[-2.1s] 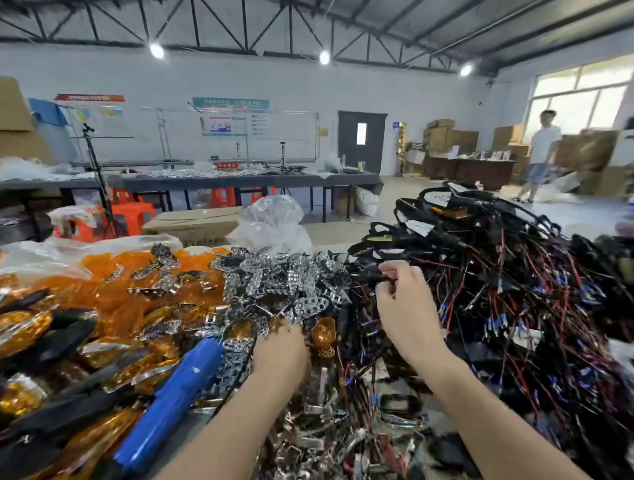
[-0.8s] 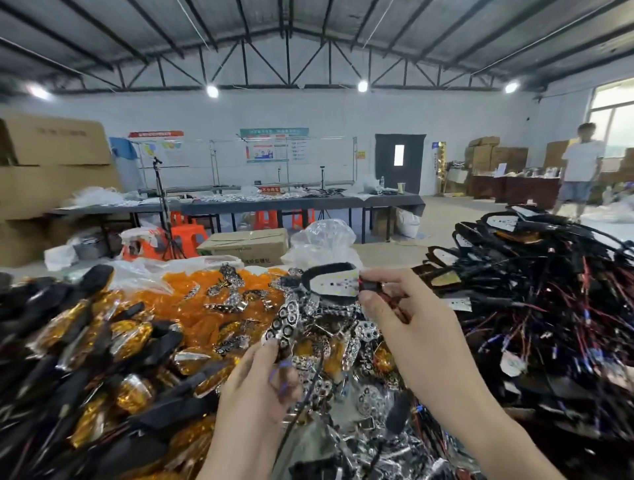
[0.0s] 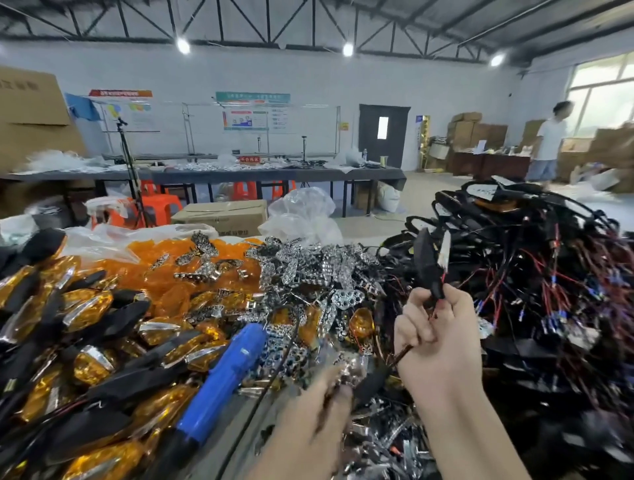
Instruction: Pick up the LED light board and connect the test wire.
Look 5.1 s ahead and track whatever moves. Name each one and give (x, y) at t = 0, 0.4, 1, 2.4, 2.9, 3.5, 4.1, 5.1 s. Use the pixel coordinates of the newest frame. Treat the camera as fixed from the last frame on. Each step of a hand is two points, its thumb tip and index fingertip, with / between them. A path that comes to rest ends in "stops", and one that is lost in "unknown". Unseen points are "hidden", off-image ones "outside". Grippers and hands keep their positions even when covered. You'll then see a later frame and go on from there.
black lamp housing with white LED board and wires: (430, 259) (441, 291) (399, 348) (386, 373) (370, 377) (360, 386) (352, 391) (354, 392)
chrome multi-hole reflector insert: (342, 376) (292, 384) (241, 399) (228, 413) (215, 426) (233, 435) (259, 454) hidden
left hand: (355, 386)/(353, 356) (300, 395)/(315, 370) (257, 407)/(262, 403) (208, 425)/(242, 400) (188, 462)/(227, 402) (221, 472)/(254, 413) (256, 429)/(265, 404) (296, 421)/(305, 393)
right hand: (435, 283)/(431, 290) (415, 301)/(416, 308) (405, 328)/(386, 333) (388, 351)/(381, 356) (376, 358)/(367, 370) (365, 362)/(356, 360) (356, 365)/(350, 367) (358, 361)/(349, 365)

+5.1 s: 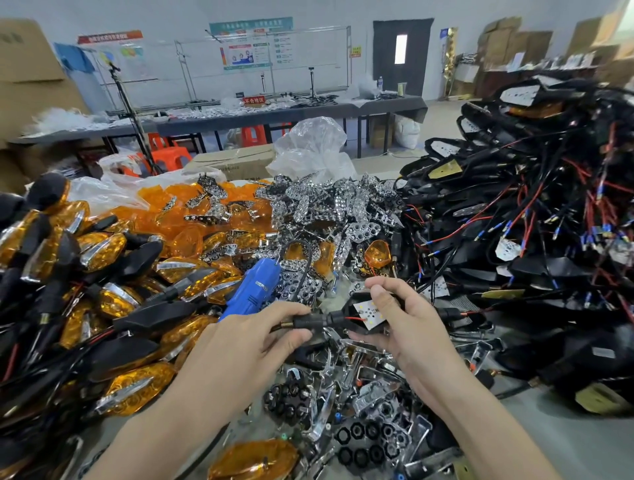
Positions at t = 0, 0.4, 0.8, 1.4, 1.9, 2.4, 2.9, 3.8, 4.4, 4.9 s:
black lamp housing with white LED board and wires: (366, 313) (366, 312) (371, 304) (374, 307) (369, 296) (379, 306) (388, 302) (389, 307) (404, 293) (403, 291)
chrome multi-hole reflector insert: hidden hidden hidden hidden hidden hidden hidden (263, 314) (306, 326) (304, 314)
left hand: (305, 338)/(316, 315) (313, 327)/(319, 321) (335, 316)/(336, 299) (304, 320)/(301, 335) (300, 324)/(295, 334) (314, 344)/(310, 350) (307, 332)/(316, 325) (279, 306)/(295, 303) (335, 329)/(348, 324) (337, 311)/(340, 320)
right hand: (369, 285)/(360, 288) (369, 285)/(360, 288) (379, 283)/(370, 278) (383, 283)/(373, 281) (383, 279)/(354, 279) (389, 277)/(362, 282) (405, 274)/(367, 282) (395, 278)/(369, 284) (405, 271)/(395, 266) (413, 271)/(400, 267)

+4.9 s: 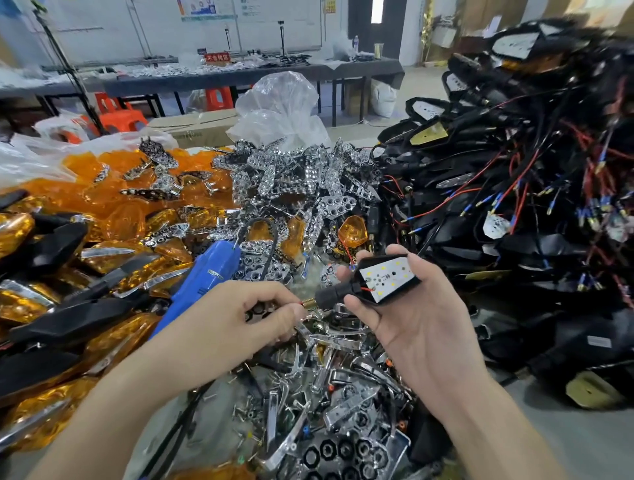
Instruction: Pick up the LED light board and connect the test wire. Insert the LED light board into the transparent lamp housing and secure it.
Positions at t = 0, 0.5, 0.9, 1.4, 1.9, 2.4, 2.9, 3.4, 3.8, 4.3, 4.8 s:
black lamp housing with white LED board and wires: (384, 279) (383, 281) (386, 281) (390, 279) (387, 280) (385, 281) (384, 281) (382, 286) (380, 288) (379, 287) (361, 299)
chrome multi-hole reflector insert: (262, 313) (260, 314) (260, 313) (262, 315) (258, 314) (256, 314) (253, 314) (222, 256) (263, 256) (272, 261) (336, 255)
left hand: (303, 309)/(307, 316) (301, 313)/(300, 321) (302, 314)/(302, 319) (303, 314)/(304, 320) (305, 314)/(300, 321) (302, 313)/(297, 320) (296, 318)/(296, 322) (224, 271)/(249, 217) (270, 262)/(294, 246) (250, 253)/(262, 268) (338, 295)/(336, 248)
right hand: (396, 255)/(380, 250) (393, 259)/(375, 250) (398, 261)/(380, 252) (405, 251)/(379, 247) (399, 253)/(377, 249) (399, 255)/(375, 248) (398, 257)/(374, 248) (394, 262)/(378, 256) (392, 264)/(375, 259) (389, 265)/(373, 259) (370, 279)/(352, 270)

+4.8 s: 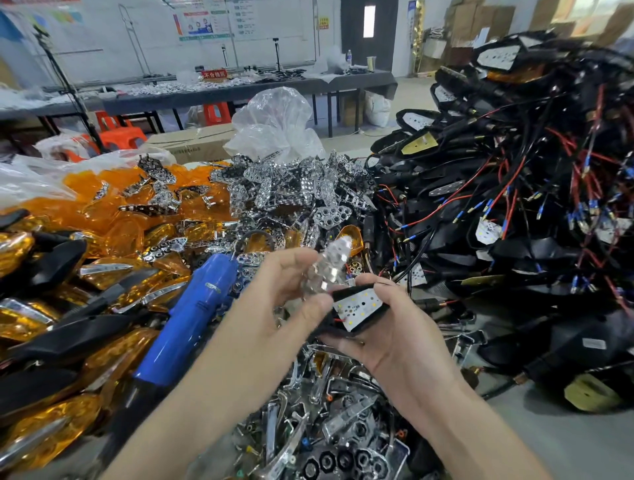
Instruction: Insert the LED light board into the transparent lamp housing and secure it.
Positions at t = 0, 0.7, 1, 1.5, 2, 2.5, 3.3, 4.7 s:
black lamp housing with white LED board and wires: (357, 309) (356, 309) (361, 307) (357, 311) (355, 311) (351, 312) (356, 301) (401, 289)
chrome multi-hole reflector insert: (328, 267) (338, 295) (344, 292) (339, 282) (348, 301) (345, 303) (356, 299) (409, 286)
left hand: (331, 306)/(328, 260) (339, 333)/(343, 266) (344, 327)/(349, 269) (333, 320)/(333, 276) (344, 327)/(353, 283) (335, 329)/(349, 282) (327, 307)/(334, 279) (332, 323)/(334, 331)
right hand: (364, 288)/(346, 281) (366, 286)/(345, 280) (370, 281)/(350, 276) (368, 286)/(344, 281) (363, 284)/(340, 279) (382, 275)/(340, 278) (379, 266)/(351, 268) (403, 259)/(403, 246)

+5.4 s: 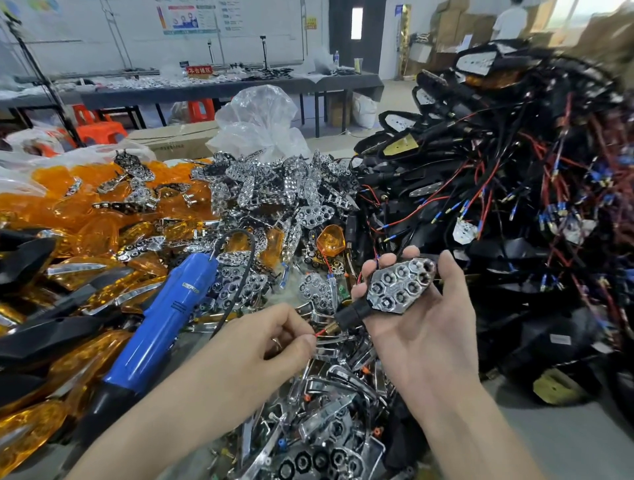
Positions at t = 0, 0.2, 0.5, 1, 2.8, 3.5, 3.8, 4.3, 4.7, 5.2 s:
black lamp housing with white LED board and wires: (398, 286) (398, 287) (398, 286) (403, 283) (412, 284) (415, 284) (414, 285) (420, 285) (417, 285) (391, 288)
chrome multi-hole reflector insert: (400, 285) (400, 285) (400, 285) (404, 283) (412, 284) (415, 283) (415, 284) (422, 284) (419, 283) (394, 286)
left hand: (319, 340)/(319, 337) (319, 341)/(320, 335) (320, 341)/(320, 339) (320, 344)/(325, 341) (337, 336)/(342, 331) (338, 337)/(344, 334) (336, 335)/(337, 333) unknown
right hand: (433, 245)/(405, 252) (429, 246)/(404, 252) (428, 244)/(402, 252) (434, 242)/(405, 251) (419, 268)/(422, 262) (446, 240)/(416, 249) (446, 240)/(416, 249) (449, 243)/(424, 250) (449, 237)/(421, 248) (392, 255)/(392, 252)

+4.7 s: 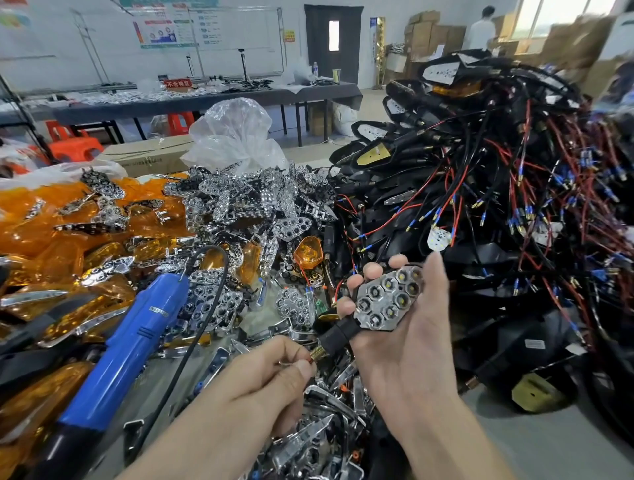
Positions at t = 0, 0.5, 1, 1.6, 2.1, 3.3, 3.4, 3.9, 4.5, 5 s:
black lamp housing with white LED board and wires: (386, 300) (359, 306) (296, 326) (297, 328) (351, 303) (366, 296) (361, 294) (341, 298) (338, 298) (334, 299)
chrome multi-hole reflector insert: (388, 298) (363, 303) (296, 325) (298, 324) (358, 299) (370, 294) (365, 293) (349, 291) (346, 294) (338, 297)
right hand: (416, 249)/(389, 262) (360, 270)/(359, 268) (320, 285)/(283, 294) (313, 290)/(276, 292) (370, 266)/(347, 268) (394, 261)/(364, 265) (379, 260)/(359, 262) (329, 287)/(329, 280) (333, 292)/(337, 273) (357, 262)/(331, 270)

